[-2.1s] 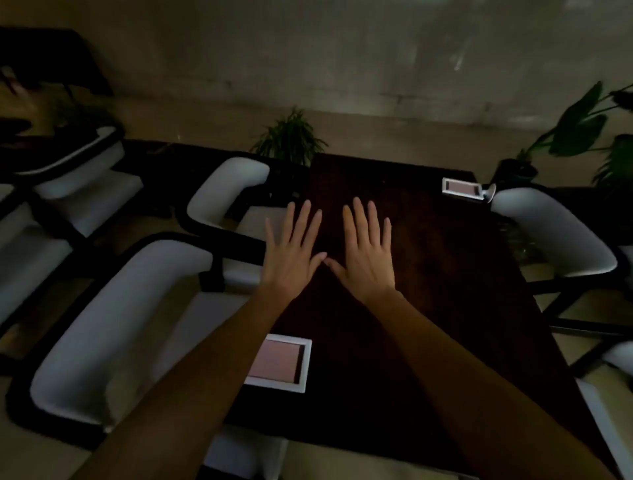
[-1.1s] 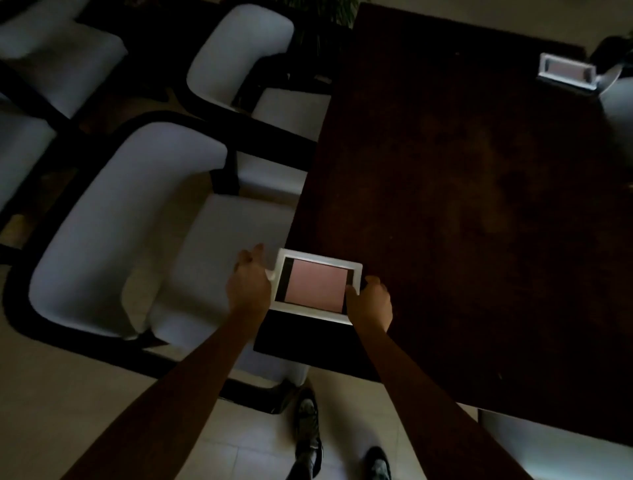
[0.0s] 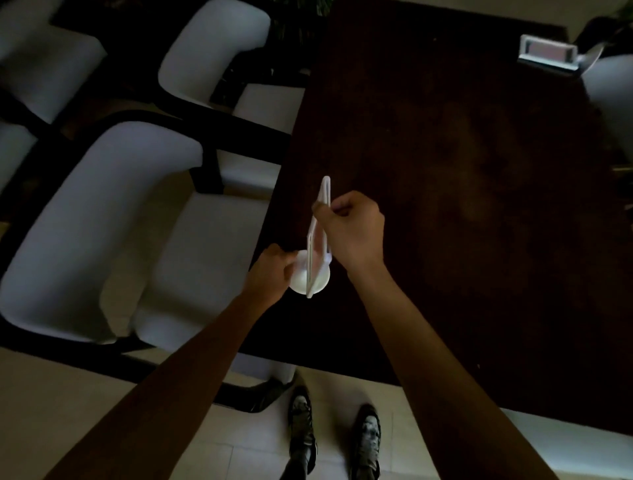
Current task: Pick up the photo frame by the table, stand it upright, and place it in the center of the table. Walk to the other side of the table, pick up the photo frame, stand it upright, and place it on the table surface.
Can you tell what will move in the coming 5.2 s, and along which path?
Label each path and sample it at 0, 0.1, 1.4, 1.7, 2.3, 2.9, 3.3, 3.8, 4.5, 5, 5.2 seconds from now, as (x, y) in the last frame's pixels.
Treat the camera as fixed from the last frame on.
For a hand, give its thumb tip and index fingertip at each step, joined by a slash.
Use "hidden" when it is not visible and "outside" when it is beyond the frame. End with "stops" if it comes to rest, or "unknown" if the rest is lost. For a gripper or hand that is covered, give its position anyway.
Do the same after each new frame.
white photo frame with pink insert: (318, 240) (317, 242) (344, 249) (376, 254) (433, 265) (484, 271) (496, 267) (500, 252) (495, 247) stops
left hand: (291, 265)/(297, 259) (296, 274)/(295, 266) (334, 287)/(333, 266) (365, 299)/(362, 268) (420, 310)/(418, 279) (470, 315)/(467, 286) (485, 311)/(481, 280) (490, 295)/(484, 265) (490, 295)/(479, 278) (615, 391)/(586, 370) outside
right hand: (315, 200)/(326, 210) (311, 206)/(323, 214) (344, 292)/(352, 260) (374, 299)/(380, 268) (431, 311)/(439, 278) (479, 318)/(491, 283) (494, 314)/(502, 280) (500, 299)/(508, 267) (533, 297)/(531, 283) outside outside

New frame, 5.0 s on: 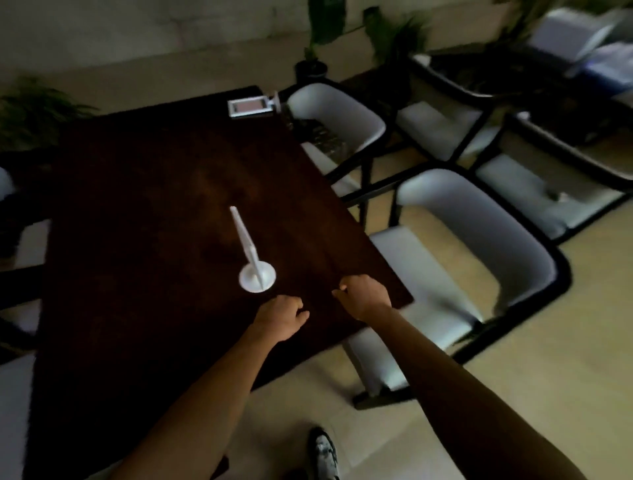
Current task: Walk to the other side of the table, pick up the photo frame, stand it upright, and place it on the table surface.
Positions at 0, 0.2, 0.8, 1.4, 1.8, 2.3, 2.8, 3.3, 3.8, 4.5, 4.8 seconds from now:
left hand: (309, 311)/(301, 307) (375, 321)/(360, 329) (617, 380)/(585, 371) outside outside outside (601, 154)/(593, 155) (523, 115)/(511, 116) (446, 91)/(442, 97) (358, 69)/(356, 76) (320, 73)/(321, 79)
right hand: (334, 288)/(341, 289) (399, 315)/(407, 325) outside outside outside outside (617, 153)/(603, 151) (534, 111)/(522, 112) (455, 83)/(445, 85) (359, 68)/(355, 73) (324, 66)/(327, 68)

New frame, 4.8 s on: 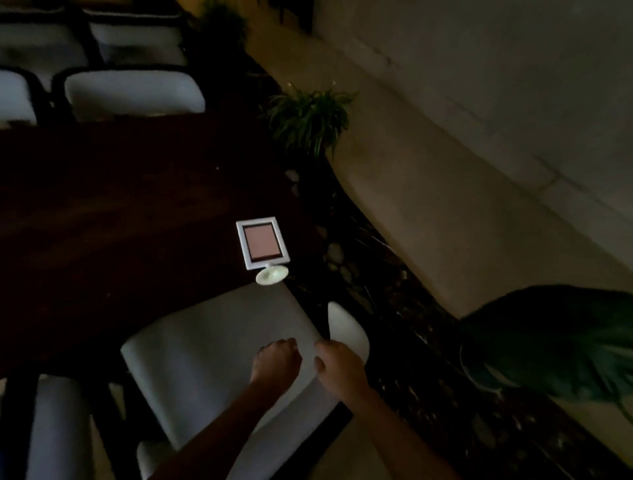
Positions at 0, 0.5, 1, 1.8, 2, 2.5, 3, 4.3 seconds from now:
white photo frame with pink insert: (263, 243) (263, 243) (263, 243) (254, 208) (258, 223) (262, 232) (248, 205) (228, 163)
left hand: (293, 347)/(291, 353) (254, 294)/(252, 301) (249, 256)/(242, 256) (238, 226)/(233, 224) (241, 236)/(238, 234) (258, 262)/(245, 253) (250, 243)/(238, 228) (226, 204)/(218, 193)
right hand: (320, 355)/(321, 364) (299, 284)/(296, 282) (282, 250)/(287, 250) (273, 219)/(281, 214) (275, 225)/(283, 220) (279, 246)/(284, 239) (259, 240)/(257, 225) (237, 204)/(240, 191)

